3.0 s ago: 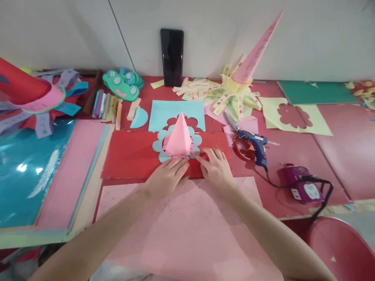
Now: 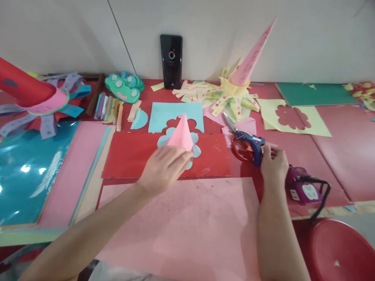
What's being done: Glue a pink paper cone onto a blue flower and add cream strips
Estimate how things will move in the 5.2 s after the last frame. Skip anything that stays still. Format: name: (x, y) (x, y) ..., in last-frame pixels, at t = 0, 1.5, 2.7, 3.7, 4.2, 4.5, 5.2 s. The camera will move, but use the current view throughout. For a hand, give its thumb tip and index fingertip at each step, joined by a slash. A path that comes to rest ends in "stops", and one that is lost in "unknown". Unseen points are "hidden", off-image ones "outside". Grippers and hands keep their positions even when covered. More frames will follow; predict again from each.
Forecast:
small pink paper cone: (181, 136) (179, 143) stops
blue hot glue gun: (253, 143) (224, 153) (220, 153) (216, 150) (218, 150) stops
left hand: (186, 157)/(191, 156) (179, 165)/(181, 165) (175, 162)/(176, 162) stops
right hand: (266, 146)/(266, 149) (216, 165)/(230, 155) (216, 164)/(227, 158) (214, 162)/(223, 155) (215, 161)/(225, 154) stops

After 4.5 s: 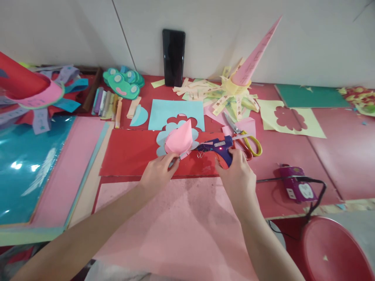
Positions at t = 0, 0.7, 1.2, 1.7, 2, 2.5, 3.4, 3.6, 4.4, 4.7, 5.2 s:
blue hot glue gun: (220, 148) (221, 147) (222, 147) (216, 154) (214, 154) (214, 152) (266, 141) (272, 137) (260, 140) stops
left hand: (175, 160)/(177, 161) (175, 161)/(176, 161) (174, 160)/(176, 160) (174, 161)/(175, 160) (174, 160)/(176, 160) (174, 160)/(176, 160) (176, 160)/(177, 161) (169, 144)/(169, 145) (185, 155)/(169, 122) (184, 155)/(171, 125) (185, 156)/(167, 122)
right hand: (218, 159)/(227, 151) (218, 159)/(227, 151) (220, 159)/(229, 152) (214, 166)/(223, 161) (213, 165)/(221, 161) (215, 163)/(220, 158) (269, 145)/(268, 152) (274, 139)/(270, 147) (204, 141)/(198, 142) (208, 141)/(202, 141) (208, 141)/(206, 143)

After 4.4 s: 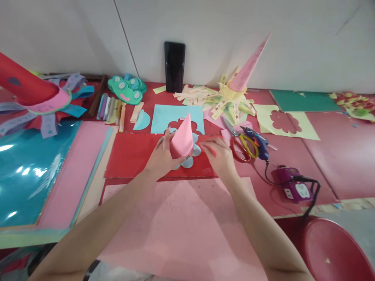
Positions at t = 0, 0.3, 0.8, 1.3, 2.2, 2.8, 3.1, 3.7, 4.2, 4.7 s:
right hand: (205, 143)/(200, 145) (209, 143)/(203, 143) (209, 144)/(207, 145) (198, 147)/(197, 149) (197, 151)/(196, 154) (198, 163)/(194, 162) (195, 171)/(189, 169) (195, 170)/(190, 167) stops

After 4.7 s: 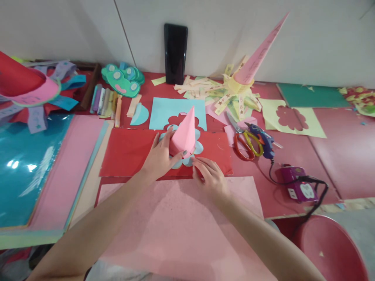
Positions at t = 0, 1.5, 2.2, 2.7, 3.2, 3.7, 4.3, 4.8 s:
left hand: (184, 151)/(176, 127) (194, 115)/(195, 84) (197, 111)/(205, 112) stops
right hand: (196, 169)/(191, 164) (196, 168)/(191, 164) (197, 168)/(191, 161) (196, 167)/(190, 162) (196, 166)/(192, 161) (197, 166)/(192, 162) (198, 164)/(193, 159) (203, 160)/(198, 152)

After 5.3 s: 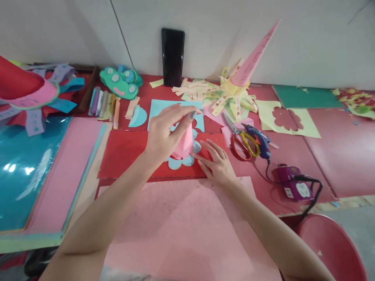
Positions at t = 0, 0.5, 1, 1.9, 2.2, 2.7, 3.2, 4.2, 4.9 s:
blue hot glue gun: (260, 140) (260, 140) (260, 140) (260, 140) (262, 138) (275, 134) (220, 144) stops
left hand: (194, 114)/(203, 114) (194, 113)/(203, 114) (194, 113)/(203, 114) (193, 111)/(201, 97) (174, 125)/(177, 108) (183, 159)/(173, 126) stops
right hand: (202, 161)/(193, 155) (201, 161)/(193, 155) (205, 158)/(198, 149) (228, 145)/(224, 145) (264, 143)/(262, 143) (272, 143)/(273, 143) (225, 153)/(224, 142) (227, 153)/(226, 141) (228, 154)/(227, 142)

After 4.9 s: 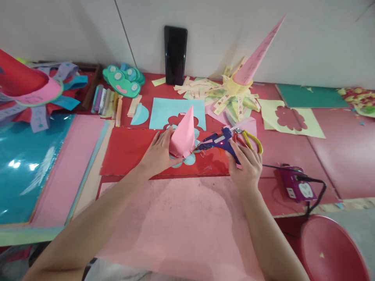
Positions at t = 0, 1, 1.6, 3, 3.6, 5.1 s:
blue hot glue gun: (223, 140) (220, 142) (223, 141) (222, 142) (237, 136) (244, 137)
left hand: (182, 158)/(175, 125) (182, 158)/(175, 125) (182, 158)/(175, 126) (182, 158)/(175, 126) (182, 159)/(175, 125) (172, 149)/(172, 155)
right hand: (229, 153)/(229, 140) (228, 153)/(226, 142) (230, 152)/(229, 141) (229, 152)/(229, 141) (239, 148)/(243, 138) (249, 145)/(250, 139)

